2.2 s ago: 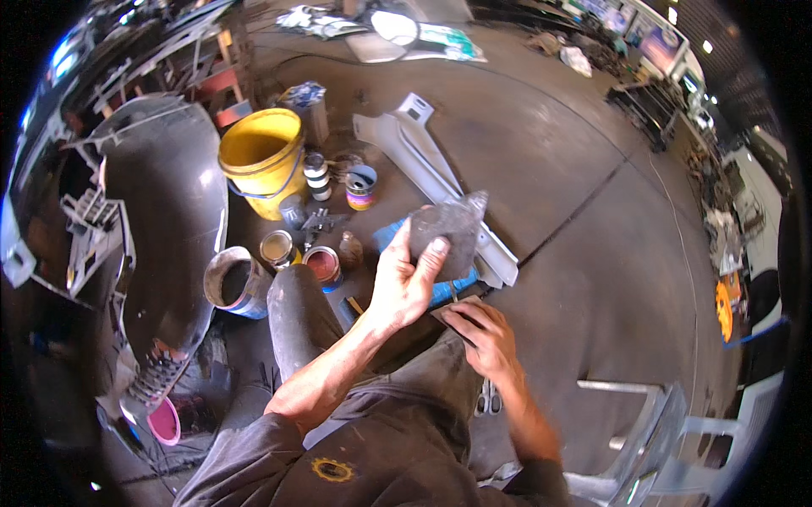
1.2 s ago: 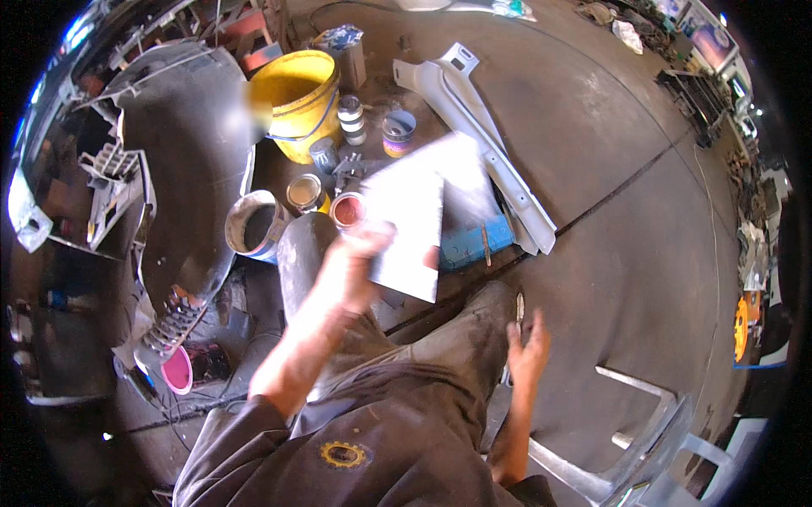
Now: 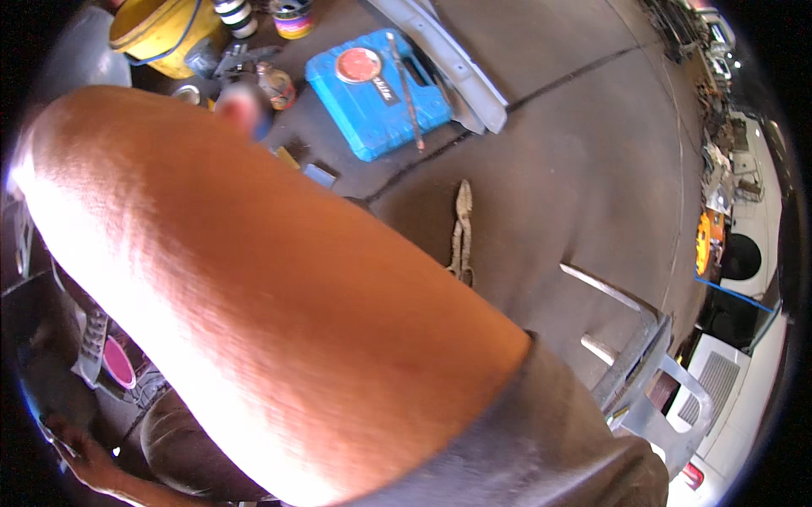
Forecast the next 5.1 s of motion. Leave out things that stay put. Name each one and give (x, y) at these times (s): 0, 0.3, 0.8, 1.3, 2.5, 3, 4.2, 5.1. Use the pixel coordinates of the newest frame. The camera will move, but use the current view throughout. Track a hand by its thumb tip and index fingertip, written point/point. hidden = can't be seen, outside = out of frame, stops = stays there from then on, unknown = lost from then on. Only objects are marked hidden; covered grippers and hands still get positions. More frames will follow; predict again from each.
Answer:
pair of metal putty plates: (43, 378) hidden (60, 350) (73, 386) (114, 425) (61, 364) (80, 364) (69, 326)
small dark rubber spreader: hidden hidden (350, 265) (350, 265) (294, 232) (106, 203) (55, 248) (69, 333)
right hand: (51, 186)/(54, 160) (56, 189)/(57, 166) (172, 71)/(190, 54) (405, 202)/(428, 176) (313, 209)/(306, 191) (152, 158)/(132, 148) (79, 209)/(71, 213) (98, 298)/(94, 306)

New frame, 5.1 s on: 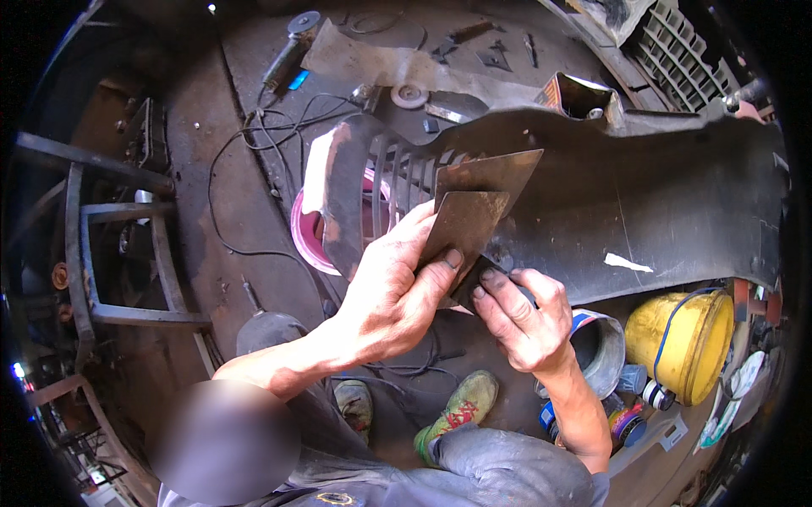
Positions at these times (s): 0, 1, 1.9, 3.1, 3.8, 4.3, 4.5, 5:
pair of metal putty plates: (472, 215) (283, 112) (288, 117) (282, 113) stops
small dark rubber spreader: (480, 281) (479, 250) (478, 250) (490, 293) (486, 246) (496, 285) (506, 272) (496, 273)
left hand: (453, 256)/(462, 213) (281, 161)/(266, 117) (287, 163)/(269, 110) (262, 161)/(263, 110) (265, 158)/(258, 114) (270, 159)/(256, 116) (267, 157)/(256, 113) (264, 158)/(255, 114)
right hand: (491, 313)/(481, 294) (493, 262)/(486, 249) (492, 257)/(486, 248) (508, 309)/(496, 293) (499, 254)/(490, 242) (513, 293)/(498, 283) (518, 281)/(507, 271) (510, 283)/(500, 274)

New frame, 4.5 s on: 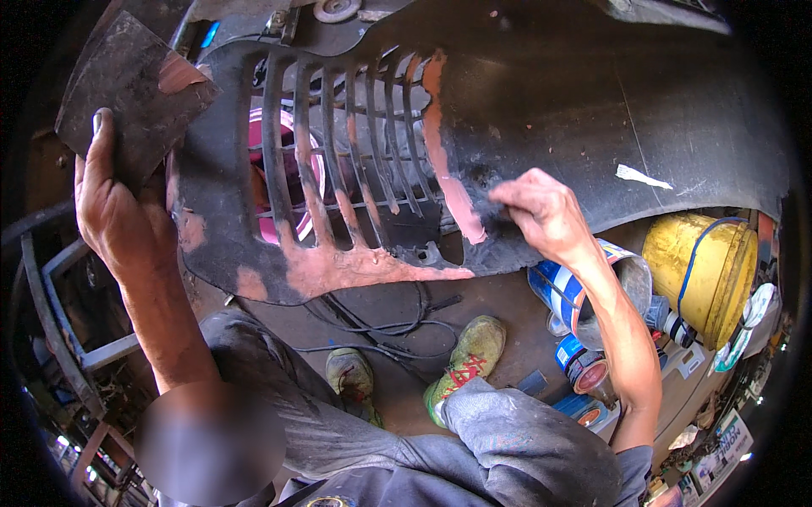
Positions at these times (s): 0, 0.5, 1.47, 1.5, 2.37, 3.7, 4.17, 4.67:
pair of metal putty plates: (133, 95) (133, 94) (133, 94) (133, 94) (134, 93) (372, 77) (135, 104) (138, 101)
small dark rubber spreader: (492, 207) (478, 208) (453, 198) (453, 200) (477, 258) (481, 241) (469, 175) (466, 176)
left hand: (140, 152)/(106, 114) (136, 155)/(106, 115) (147, 152)/(110, 114) (146, 152)/(109, 116) (137, 151)/(106, 112) (385, 199)/(378, 114) (137, 167)/(114, 122) (142, 165)/(114, 117)
right hand: (510, 211)/(494, 200) (501, 213)/(486, 203) (475, 203)/(460, 189) (476, 206)/(462, 194) (506, 272)/(488, 254) (537, 275)/(528, 252) (489, 181)/(474, 169) (489, 183)/(474, 170)

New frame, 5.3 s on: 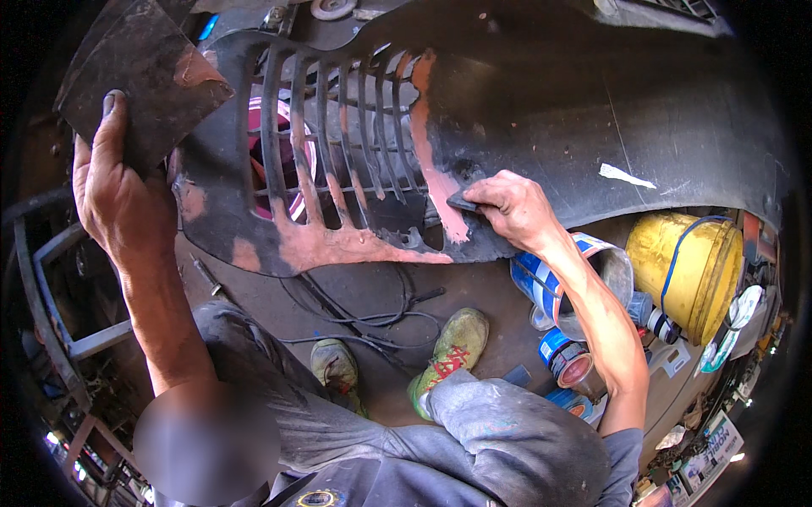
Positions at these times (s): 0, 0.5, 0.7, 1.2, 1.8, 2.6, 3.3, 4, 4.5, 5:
pair of metal putty plates: (142, 80) (140, 80) (141, 80) (142, 79) (141, 79) (227, 59) (275, 79) (148, 86) (142, 82) (141, 81)
small dark rubber spreader: (463, 202) (479, 207) (453, 175) (459, 197) (475, 224) (522, 123) (504, 165) (468, 174) (457, 171) (461, 176)
left hand: (143, 143)/(115, 94) (138, 145)/(116, 100) (141, 141)/(116, 98) (144, 143)/(117, 97) (141, 139)/(118, 95) (192, 110)/(196, 72) (267, 133)/(268, 48) (135, 116)/(137, 81) (124, 144)/(127, 95) (118, 148)/(121, 96)
right hand: (486, 206)/(470, 196) (502, 210)/(486, 198) (478, 182)/(462, 168) (480, 200)/(465, 189) (498, 231)/(482, 216) (518, 155)/(562, 126) (506, 168)/(538, 130) (485, 183)/(469, 166) (477, 179)/(458, 165) (484, 182)/(461, 168)

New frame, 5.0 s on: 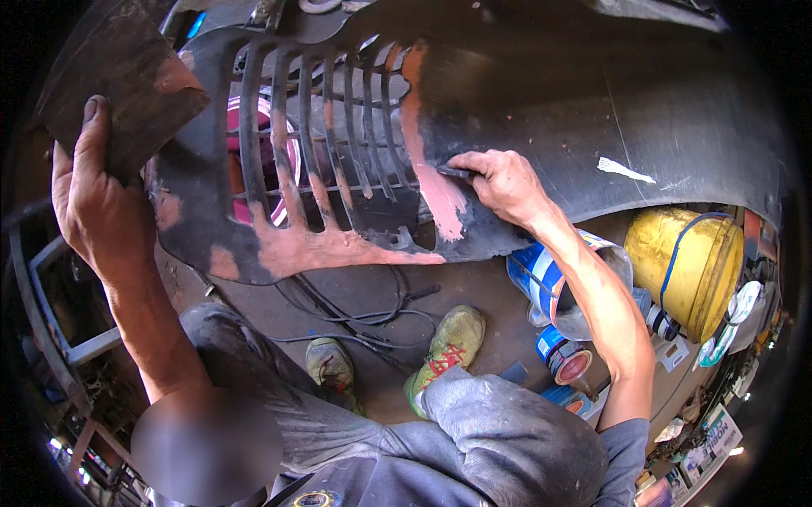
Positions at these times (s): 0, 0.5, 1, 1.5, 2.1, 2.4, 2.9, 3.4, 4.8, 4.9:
pair of metal putty plates: (121, 86) (117, 86) (118, 87) (120, 85) (118, 84) (125, 76) (217, 44) outside (551, 178) (538, 177)
small dark rubber spreader: (454, 171) (452, 168) (478, 207) (463, 202) (486, 205) (501, 172) (457, 138) (628, 155) (682, 313) (674, 312)
left hand: (101, 156)/(100, 104) (103, 154)/(99, 104) (106, 154)/(97, 105) (104, 150)/(98, 101) (106, 152)/(98, 100) (101, 110)/(111, 82) (178, 80)/(211, 35) outside (500, 234)/(486, 132) (487, 228)/(471, 122)
right hand: (478, 178)/(454, 163) (475, 175)/(454, 159) (504, 213)/(480, 197) (487, 206)/(463, 192) (509, 208)/(488, 193) (512, 178)/(506, 158) (438, 186)/(511, 149) (603, 176)/(622, 112) (681, 341)/(654, 299) (674, 342)/(648, 297)

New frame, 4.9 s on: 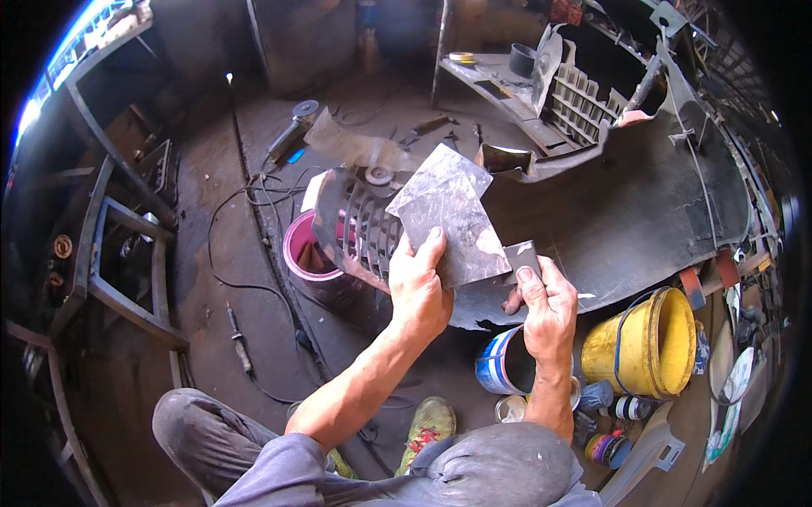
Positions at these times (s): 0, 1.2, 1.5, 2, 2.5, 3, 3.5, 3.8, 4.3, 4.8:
pair of metal putty plates: (450, 222) (442, 210) (451, 220) (474, 232) (471, 234) (410, 187) (444, 235) (406, 192) (303, 178) (295, 179)
small dark rubber spreader: (521, 260) (502, 278) (531, 260) (549, 270) (545, 269) (517, 279) (469, 276) (453, 289) (438, 283) (433, 292)
left hand: (435, 229)/(434, 212) (429, 220)/(429, 207) (437, 227)/(435, 211) (453, 235)/(460, 220) (451, 241)/(458, 226) (392, 185)/(387, 173) (439, 251)/(441, 219) (402, 212)/(403, 190) (295, 193)/(292, 169) (284, 204)/(289, 173)
right hand: (523, 266)/(511, 265) (507, 276)/(498, 269) (529, 267)/(530, 250) (554, 284)/(550, 262) (549, 283)/(547, 257) (515, 289)/(519, 270) (487, 292)/(477, 272) (468, 298)/(461, 283) (452, 286)/(444, 280) (448, 294)/(438, 287)

